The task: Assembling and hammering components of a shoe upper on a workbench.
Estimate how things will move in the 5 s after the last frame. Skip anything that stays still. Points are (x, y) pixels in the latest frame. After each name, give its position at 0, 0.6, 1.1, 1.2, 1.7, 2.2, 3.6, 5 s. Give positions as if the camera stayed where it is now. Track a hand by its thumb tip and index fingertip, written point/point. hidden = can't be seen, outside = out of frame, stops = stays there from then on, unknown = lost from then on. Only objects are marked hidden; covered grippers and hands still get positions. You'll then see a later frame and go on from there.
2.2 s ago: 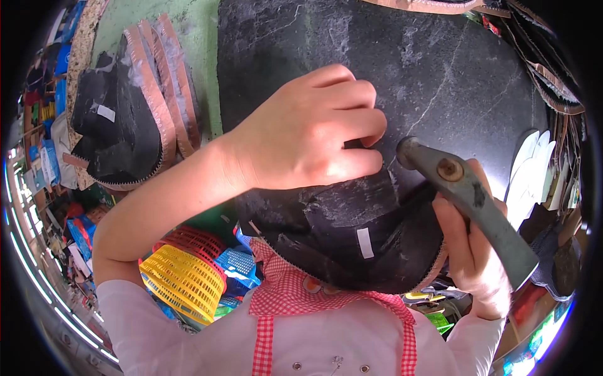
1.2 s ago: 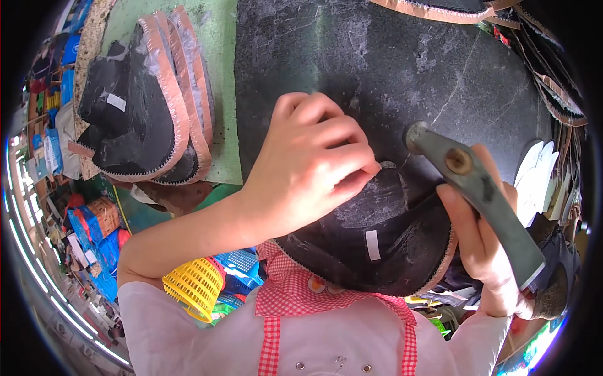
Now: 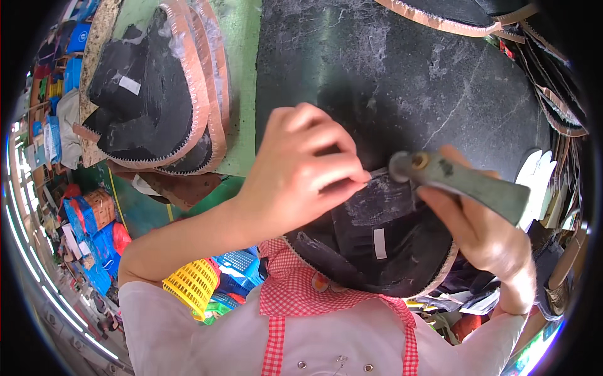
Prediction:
metal hammer with wooden handle: (452, 179) (437, 184) (495, 209) (480, 220) (481, 204) (470, 190) (460, 185) hidden
black shoe upper with tan edging: (372, 230) (367, 234) (372, 209) (373, 225) (373, 224) (370, 225) (382, 225) (135, 88)
black shoe upper with tan edging: (443, 11) (443, 11) (443, 11) (443, 11) (443, 11) (443, 11) (443, 11) outside
left hand: (348, 171)/(353, 160) (329, 187)/(339, 179) (372, 148)/(374, 139) (398, 161)/(402, 153) (380, 159)/(396, 156) (374, 160)/(389, 153) (377, 189)/(377, 159) unknown
right hand: (425, 202)/(431, 177) (405, 221)/(408, 189) (453, 211)/(457, 193) (449, 219)/(454, 205) (451, 205)/(465, 182) (435, 197)/(439, 174) (434, 183)/(440, 169) unknown

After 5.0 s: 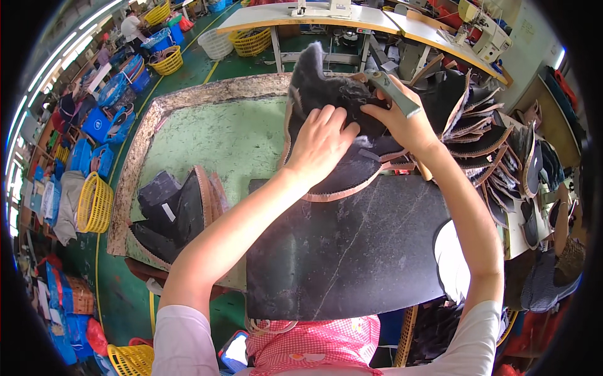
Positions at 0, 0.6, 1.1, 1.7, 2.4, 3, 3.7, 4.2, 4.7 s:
metal hammer with wooden handle: (396, 96) (409, 92) (375, 309) (382, 302) (390, 276) (386, 272) (377, 270) (370, 282) (382, 269)
black shoe upper with tan edging: (334, 136) (372, 319) (337, 308) (336, 305) (335, 304) (335, 304) stops
black shoe upper with tan edging: hidden (361, 125) (362, 165) hidden hidden hidden hidden hidden hidden
left hand: (342, 142)/(352, 124) (346, 298)/(364, 256) (334, 280)/(342, 272) (330, 274)/(335, 269) (323, 280)/(332, 273) (325, 283)/(325, 277) (325, 285)/(324, 281) (318, 281)/(318, 274) (321, 290)/(325, 285)
right hand: (363, 109)/(378, 88) (392, 90)/(407, 87) (372, 309)/(370, 298) (368, 307)/(368, 295) (368, 282)/(368, 271) (364, 283)/(362, 268) (361, 279)/(358, 264) (354, 288)/(354, 279) (353, 286)/(354, 274)

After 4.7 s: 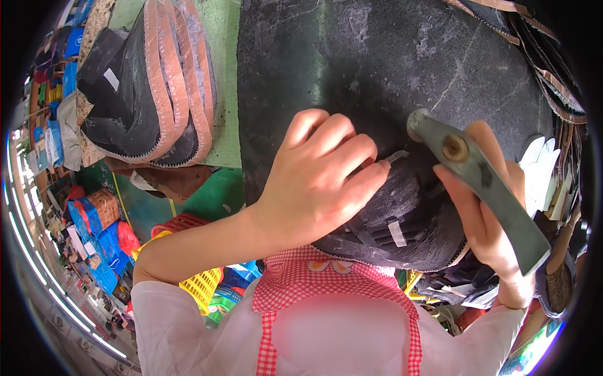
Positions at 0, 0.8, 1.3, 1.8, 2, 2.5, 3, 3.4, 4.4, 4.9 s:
metal hammer with wooden handle: (481, 177) (427, 217) (456, 180) (488, 207) (459, 220) (475, 206) (473, 185) (447, 191) (451, 184) (452, 182)
black shoe upper with tan edging: (388, 216) (380, 220) (379, 222) (369, 224) (364, 220) (363, 219) (361, 221) (358, 221) (361, 221) (371, 220)
left hand: (366, 173)/(376, 168) (347, 186)/(357, 182) (339, 184)/(346, 175) (397, 160)/(398, 150) (386, 152)/(400, 141) (371, 159)/(386, 156) (363, 161)/(379, 151) (359, 149)/(373, 136) (359, 168)/(369, 153) (360, 179)/(368, 144)
right hand: (427, 186)/(434, 166) (409, 203)/(412, 183) (411, 201)/(413, 173) (471, 202)/(469, 185) (446, 219)/(448, 209) (458, 202)/(455, 183) (433, 192)/(434, 166) (418, 196)/(417, 172) (421, 191)/(426, 170) (420, 185)/(424, 164)

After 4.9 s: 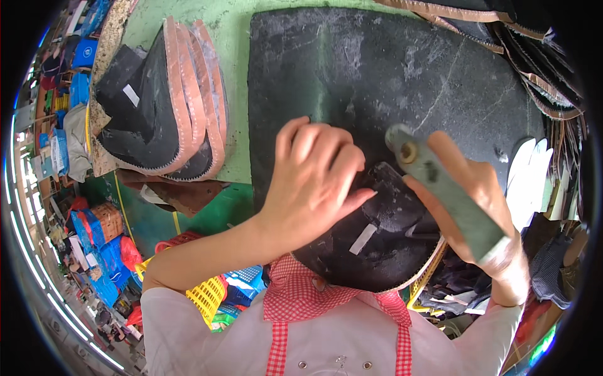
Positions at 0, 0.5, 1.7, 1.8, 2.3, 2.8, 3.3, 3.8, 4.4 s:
metal hammer with wooden handle: (441, 188) (526, 29) hidden hidden hidden (525, 203) (510, 232) (457, 219) (484, 226)
black shoe upper with tan edging: (369, 230) (369, 208) (139, 106) stops
black shoe upper with tan edging: (443, 6) (443, 6) (368, 64) (365, 60) (468, 237) (392, 231) (398, 239) (393, 248) (429, 278)
black shoe upper with tan edging: hidden hidden (491, 74) (493, 74) (445, 4) (461, 14) stops
left hand: (358, 191)/(363, 159) (299, 199)/(301, 172) (436, 14)/outside (443, 8)/outside (492, 237)/(534, 223) (415, 195)/(403, 175) (409, 215)/(394, 202) (366, 250)/(384, 242) (396, 257)/(392, 243)
right hand: (411, 193)/(414, 173) (499, 26)/(502, 28) (495, 24)/outside (496, 25)/outside unknown

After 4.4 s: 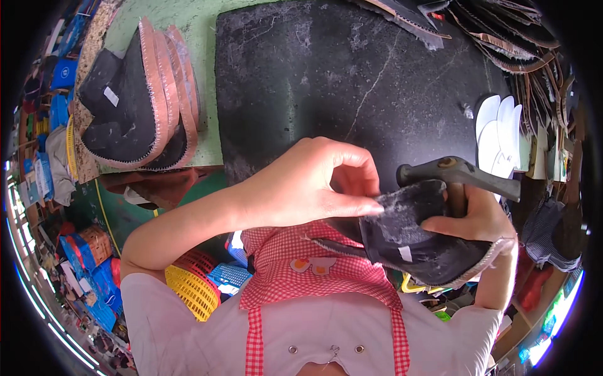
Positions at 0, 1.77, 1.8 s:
metal hammer with wooden handle: (458, 174) (402, 154) (404, 143)
black shoe upper with tan edging: (415, 240) (345, 186) (345, 186)
left hand: (372, 213)/(365, 202) (325, 133)/(335, 122) (325, 134)/(331, 122)
right hand: (424, 228)/(418, 178) (382, 157)/(367, 125) (382, 151)/(368, 117)

